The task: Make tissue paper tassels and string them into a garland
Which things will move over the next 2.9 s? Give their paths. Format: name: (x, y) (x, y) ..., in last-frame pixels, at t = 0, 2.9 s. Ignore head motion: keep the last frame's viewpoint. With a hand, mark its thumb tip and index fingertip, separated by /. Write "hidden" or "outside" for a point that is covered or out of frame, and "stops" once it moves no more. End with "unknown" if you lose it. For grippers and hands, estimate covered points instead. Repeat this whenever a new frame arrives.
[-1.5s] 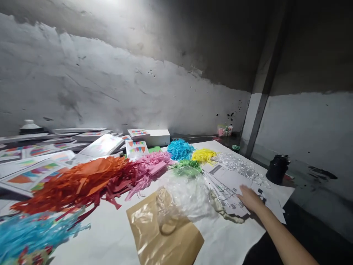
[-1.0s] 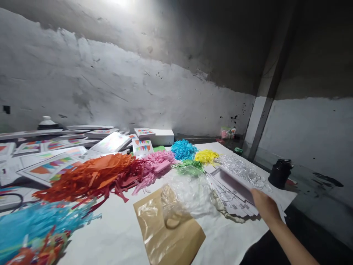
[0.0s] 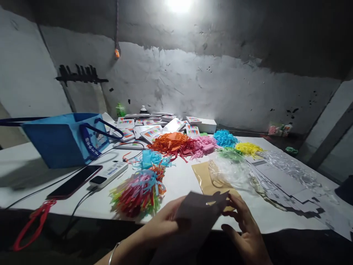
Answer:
white cardboard box with hang tab: (194, 225) (176, 223)
left hand: (192, 221)/(201, 202) (167, 218)/(169, 213)
right hand: (228, 223)/(229, 198) (180, 251)/(175, 237)

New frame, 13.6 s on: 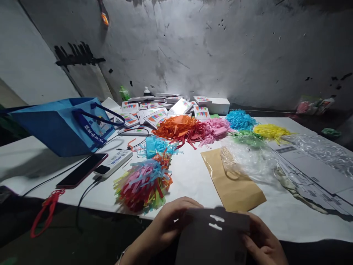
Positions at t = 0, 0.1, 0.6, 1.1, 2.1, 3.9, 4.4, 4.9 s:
white cardboard box with hang tab: (213, 239) (213, 245) (206, 254) (205, 260) (210, 262) (165, 228) (168, 200) hidden
glossy brown sticker sheet: (233, 180) (233, 180) (233, 180) (233, 180) (233, 180) (233, 180) (224, 192) (213, 206)
left hand: (191, 221)/(202, 217) (190, 227)/(203, 231) (201, 228)/(208, 230) (205, 226)/(211, 216) (206, 222)/(210, 205) (146, 223)/(157, 228) (161, 191)/(164, 191) (205, 209)/(205, 208)
right hand: (242, 233)/(235, 219) (244, 238)/(235, 231) (225, 228)/(217, 213) (221, 222)/(211, 208) (221, 233)/(224, 229) unknown

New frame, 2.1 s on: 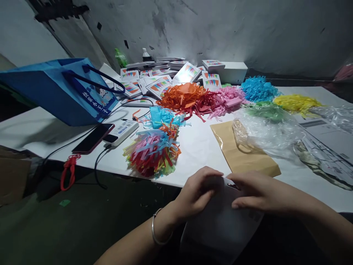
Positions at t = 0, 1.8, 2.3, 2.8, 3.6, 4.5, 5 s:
white cardboard box with hang tab: (221, 222) (175, 192) (176, 167) hidden hidden (210, 196) (218, 196)
glossy brown sticker sheet: (244, 152) (244, 152) (234, 162) (223, 175) (225, 191) (227, 185) (231, 186)
left hand: (217, 189)/(223, 174) (154, 187)/(167, 191) (169, 158)/(172, 158) (215, 177)/(214, 176) unknown

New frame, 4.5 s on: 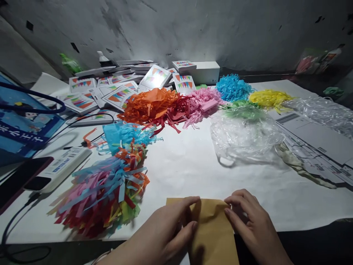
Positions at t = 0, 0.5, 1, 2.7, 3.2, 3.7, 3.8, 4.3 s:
white cardboard box with hang tab: (185, 260) (197, 257) (191, 256) (193, 256) (189, 258) outside outside outside
glossy brown sticker sheet: (208, 231) (211, 239) (211, 242) (214, 242) (205, 231) stops
left hand: (193, 222)/(203, 203) (199, 223)/(213, 222) (202, 216)/(209, 225) (200, 220)/(211, 225) (194, 199)/(199, 206) (119, 196)/(139, 192) (110, 213)/(134, 199) outside
right hand: (229, 209)/(225, 208) (223, 218)/(216, 212) (227, 222)/(216, 210) (221, 216)/(217, 217) (231, 226)/(241, 194) (201, 175)/(218, 135) (181, 250)/(205, 170) outside

